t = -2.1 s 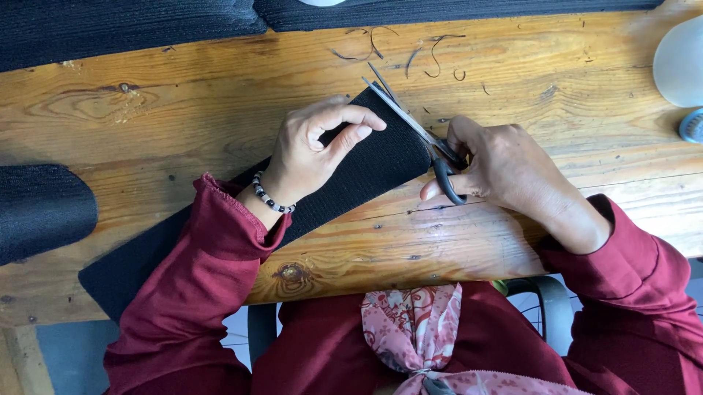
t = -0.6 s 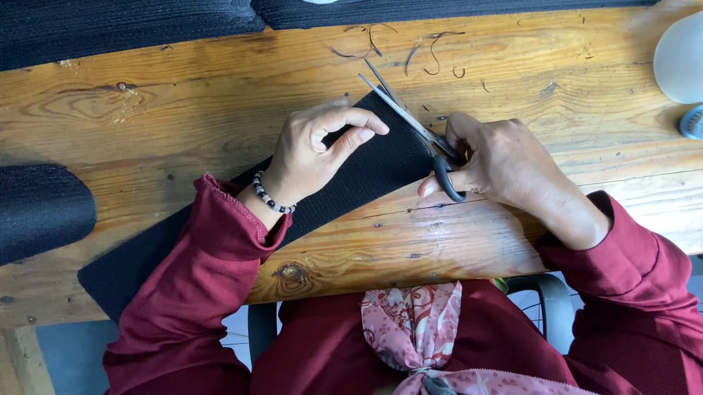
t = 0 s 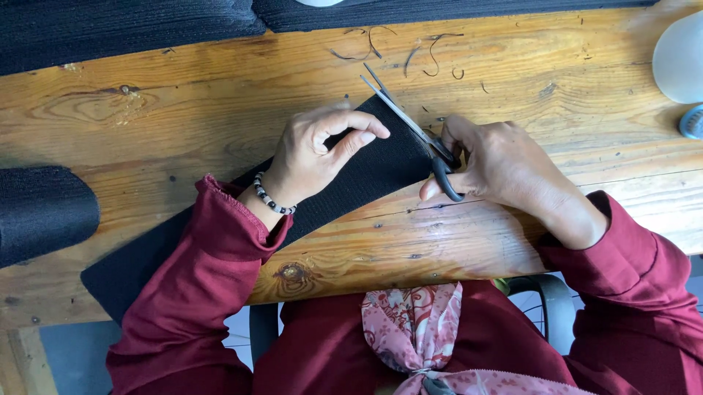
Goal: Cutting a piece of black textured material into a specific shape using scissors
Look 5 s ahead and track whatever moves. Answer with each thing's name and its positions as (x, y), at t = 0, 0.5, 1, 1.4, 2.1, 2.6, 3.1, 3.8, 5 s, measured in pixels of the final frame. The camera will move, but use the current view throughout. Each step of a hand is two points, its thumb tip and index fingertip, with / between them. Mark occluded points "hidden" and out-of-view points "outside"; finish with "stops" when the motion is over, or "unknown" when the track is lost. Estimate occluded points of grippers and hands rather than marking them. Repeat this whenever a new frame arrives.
black-handled scissors: (423, 135) (421, 136) (419, 135) (418, 135) (416, 136) (416, 135) (415, 132) (424, 121) (433, 103)
left hand: (375, 128)/(385, 133) (376, 128)/(388, 135) (375, 130)/(387, 134) (376, 128)/(388, 135) (376, 129)/(388, 135) (375, 129)/(387, 135) (379, 134)/(391, 141) (381, 134)/(393, 141) (359, 111)/(372, 101)
right hand: (416, 194)/(453, 157) (417, 193)/(453, 157) (417, 190)/(451, 157) (416, 191)/(448, 159) (411, 194)/(444, 159) (408, 193)/(444, 162) (408, 192)/(443, 156) (416, 179)/(440, 148) (408, 147)/(417, 139)

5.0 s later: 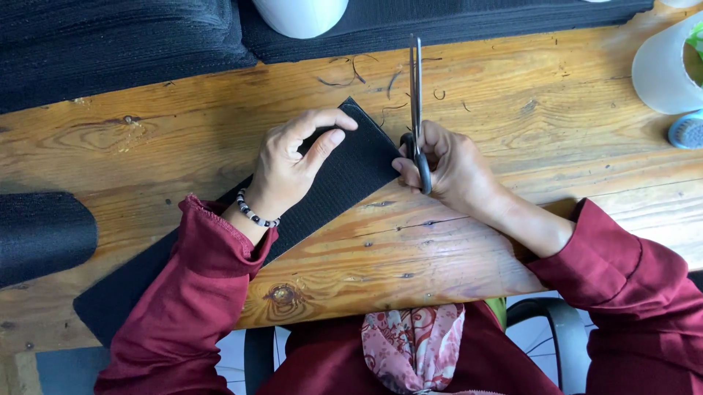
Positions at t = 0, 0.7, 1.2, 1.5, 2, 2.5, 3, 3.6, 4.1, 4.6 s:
black-handled scissors: (417, 123) (414, 128) (433, 106) (409, 124) (417, 117) (425, 133) (424, 111) (411, 129) (437, 131) (433, 143)
long black textured strip: (292, 223) (297, 221) (299, 222) (301, 223) (304, 222) (289, 213) (303, 225) (315, 237) stops
left hand: (341, 129)/(352, 120) (350, 129)/(343, 123) (352, 135)/(344, 126) (361, 141)/(355, 133) (372, 147)/(358, 144) (344, 123)/(326, 128) (368, 148)/(356, 132) (383, 155)/(384, 147) (382, 159)/(380, 146) (380, 157)/(379, 152)
right hand: (396, 165)/(404, 157) (408, 175)/(421, 158) (410, 154)/(418, 133) (397, 164)/(412, 157) (398, 162)/(408, 150) (428, 182)/(448, 155) (417, 161)/(422, 132) (404, 172)/(419, 164) (454, 185)/(465, 138) (456, 188)/(464, 142)

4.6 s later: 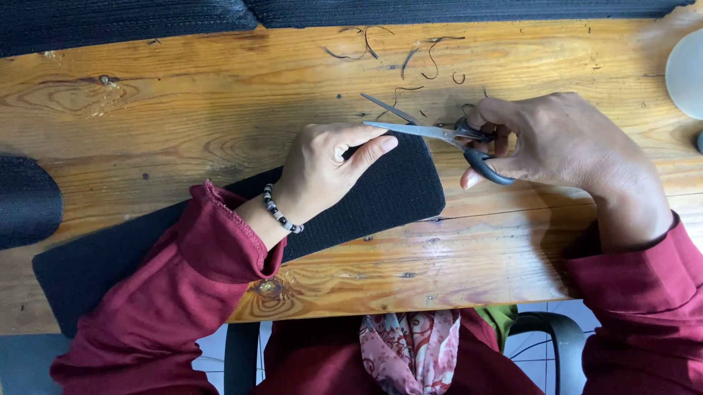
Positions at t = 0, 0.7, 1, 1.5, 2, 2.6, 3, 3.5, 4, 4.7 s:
black-handled scissors: (446, 134) (446, 133) (447, 133) (453, 128) (451, 130) (451, 129) (449, 129) (452, 131) (467, 124) (456, 134)
right hand: (469, 184)/(480, 135) (465, 182)/(482, 137) (467, 182)/(488, 140) (467, 173)/(497, 140) (472, 179)/(484, 135) (470, 178)/(484, 140) (468, 178)/(486, 139) (472, 176)/(495, 146) (482, 176)/(498, 138) (478, 180)/(494, 149)

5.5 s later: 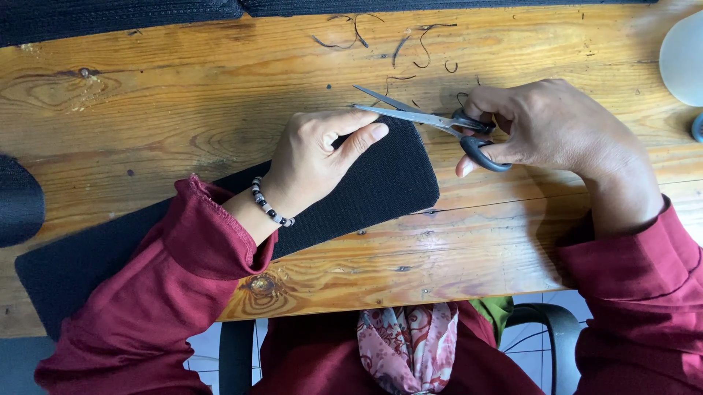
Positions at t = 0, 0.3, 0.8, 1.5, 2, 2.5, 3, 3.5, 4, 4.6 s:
right hand: (464, 171)/(479, 132) (464, 170)/(484, 128) (465, 166)/(485, 130) (456, 164)/(491, 129) (476, 168)/(482, 130) (472, 170)/(482, 135) (469, 167)/(481, 130) (464, 169)/(481, 126) (462, 167)/(491, 123) (456, 172)/(478, 121)

